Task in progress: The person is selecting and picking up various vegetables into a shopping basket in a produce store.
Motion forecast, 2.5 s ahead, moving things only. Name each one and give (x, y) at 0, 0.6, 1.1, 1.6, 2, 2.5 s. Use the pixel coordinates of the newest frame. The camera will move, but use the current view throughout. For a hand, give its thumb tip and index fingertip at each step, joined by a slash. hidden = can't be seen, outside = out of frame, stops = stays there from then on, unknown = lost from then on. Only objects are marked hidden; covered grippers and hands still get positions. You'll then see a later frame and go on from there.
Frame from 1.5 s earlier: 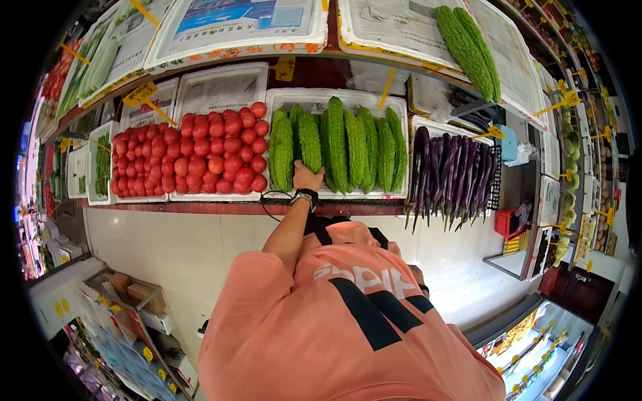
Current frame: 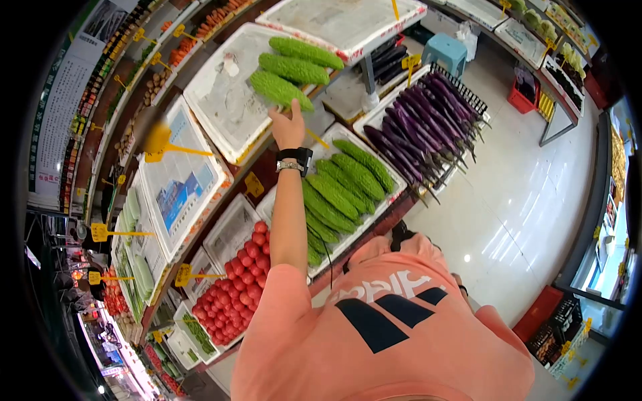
long ridged light-green bitter melon: (326, 209) (326, 209) (316, 202) (303, 198) (253, 169) (265, 107)
left hand: (296, 102)/(277, 110) (347, 204)/(325, 214) (347, 196)/(336, 208) (302, 206)/(303, 204) (254, 182)/(257, 174) (272, 99)/(250, 116)
right hand: (446, 274)/(447, 275) (456, 247)/(456, 249) (458, 263)/(459, 265) (453, 265)/(454, 264) (448, 237)/(449, 239) (458, 271)/(457, 274)

